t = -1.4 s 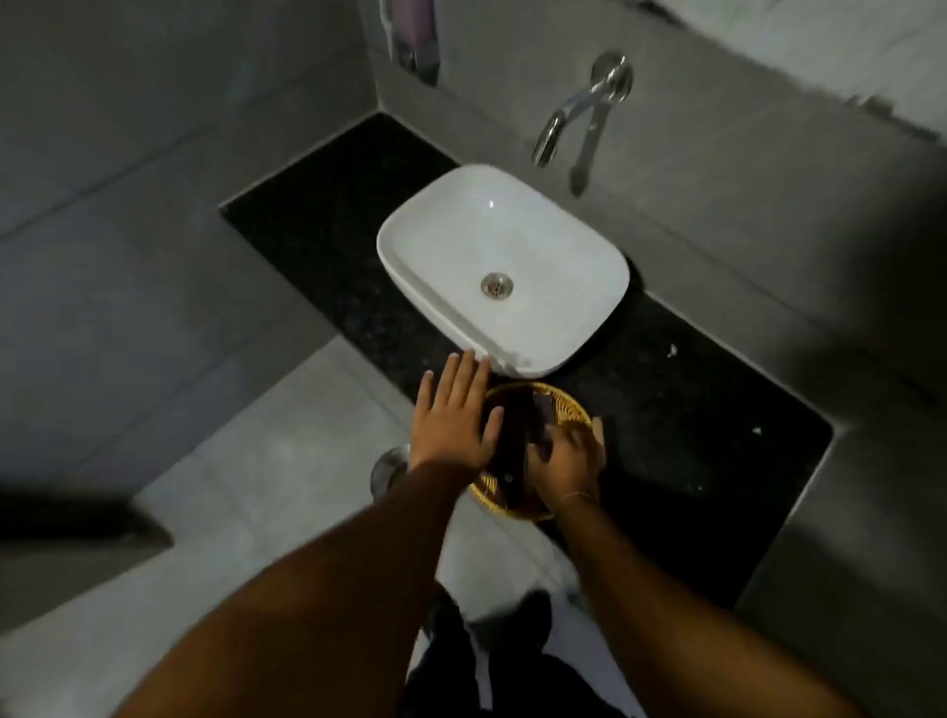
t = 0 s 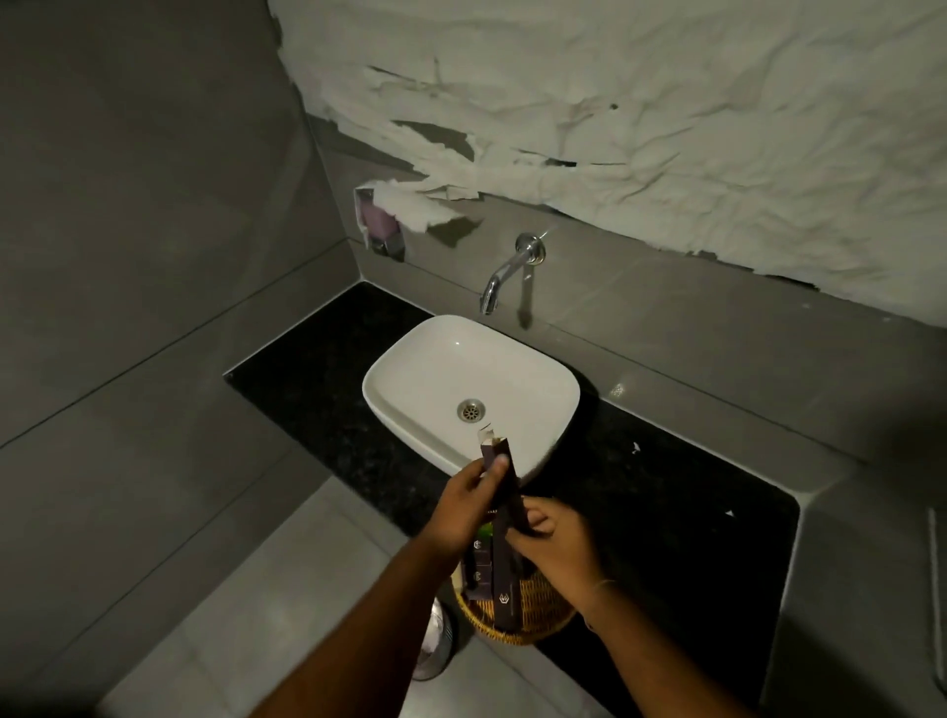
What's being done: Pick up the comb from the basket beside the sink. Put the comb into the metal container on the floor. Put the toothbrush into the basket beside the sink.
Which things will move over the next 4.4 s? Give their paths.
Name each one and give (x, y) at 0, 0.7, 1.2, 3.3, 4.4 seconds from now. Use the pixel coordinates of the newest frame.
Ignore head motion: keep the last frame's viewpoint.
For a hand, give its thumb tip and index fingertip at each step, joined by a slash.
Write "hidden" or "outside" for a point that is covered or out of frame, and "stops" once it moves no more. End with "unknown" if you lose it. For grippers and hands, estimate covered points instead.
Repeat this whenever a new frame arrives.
long dark brown packet: (506, 483) (529, 514) (544, 512) hidden hidden
white toothbrush: hidden hidden hidden (525, 623) (525, 541)
small white toothpaste tube: hidden hidden hidden (541, 625) (555, 570)
left hand: (503, 458)/(516, 472) (506, 516)/(515, 489) (544, 492)/(545, 464) (367, 650)/(371, 643) (519, 539)/(537, 557)
right hand: (504, 535)/(508, 509) (533, 497)/(517, 501) (545, 510)/(528, 515) (541, 608)/(531, 629) (547, 555)/(555, 549)

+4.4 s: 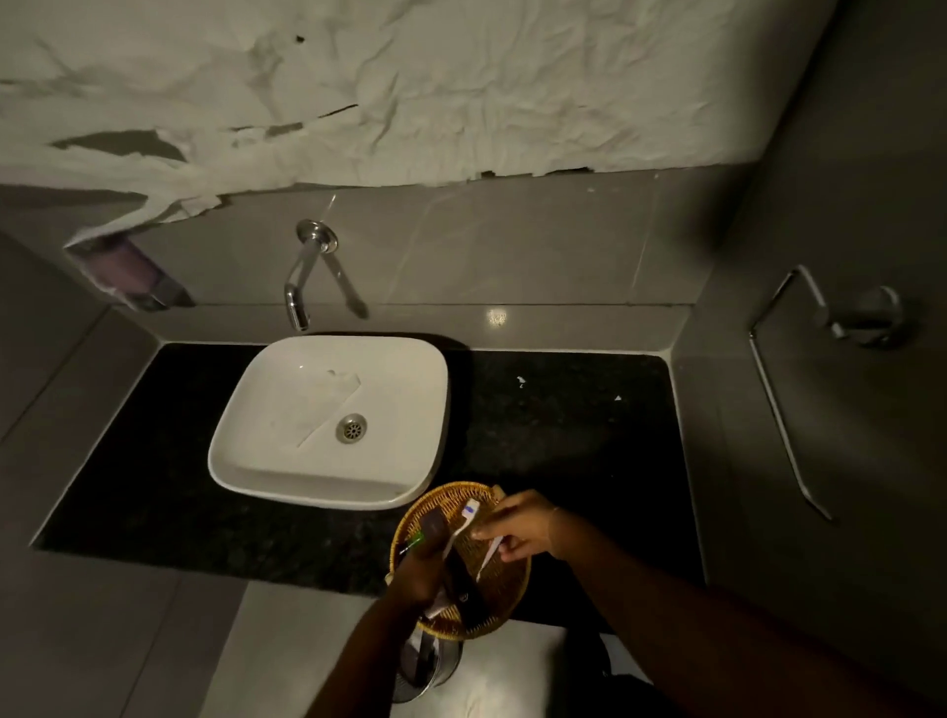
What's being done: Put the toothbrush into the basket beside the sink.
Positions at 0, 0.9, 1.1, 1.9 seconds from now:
white toothbrush: (453, 539) (447, 550) (451, 552) (484, 552)
small white toothpaste tube: (491, 551) (475, 542) (472, 540) hidden
left hand: (446, 541)/(471, 546) (442, 541)/(439, 539) (444, 541)/(452, 544) (472, 540)/(475, 549)
right hand: (476, 544)/(485, 529) (452, 548)/(469, 564) (467, 535)/(489, 564) (496, 535)/(506, 546)

